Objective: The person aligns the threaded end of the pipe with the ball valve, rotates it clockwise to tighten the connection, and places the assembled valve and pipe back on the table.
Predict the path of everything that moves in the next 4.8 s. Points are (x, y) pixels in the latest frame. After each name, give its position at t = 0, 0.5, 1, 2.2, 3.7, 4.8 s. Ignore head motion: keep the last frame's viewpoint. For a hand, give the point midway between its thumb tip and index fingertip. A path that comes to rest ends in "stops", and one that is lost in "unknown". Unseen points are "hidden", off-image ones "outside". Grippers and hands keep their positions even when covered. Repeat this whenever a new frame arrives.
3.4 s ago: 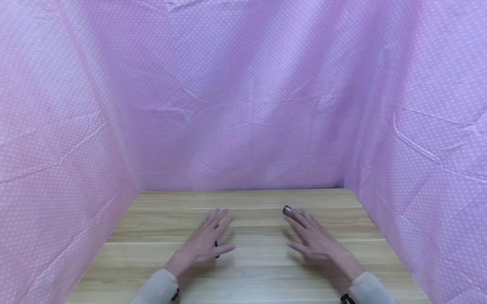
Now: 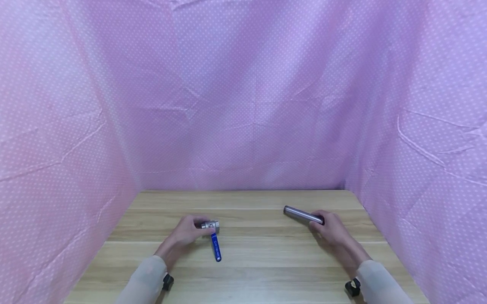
steel ball valve with blue handle: (211, 226) (209, 229) (212, 228) (222, 215) (234, 236) (244, 226)
threaded steel pipe: (304, 215) (305, 215) (298, 213) (275, 213) hidden hidden
left hand: (210, 230) (209, 231) (211, 228) (223, 213) (236, 219) (239, 221)
right hand: (310, 222) (312, 218) (305, 214) (289, 215) (305, 219) (304, 222)

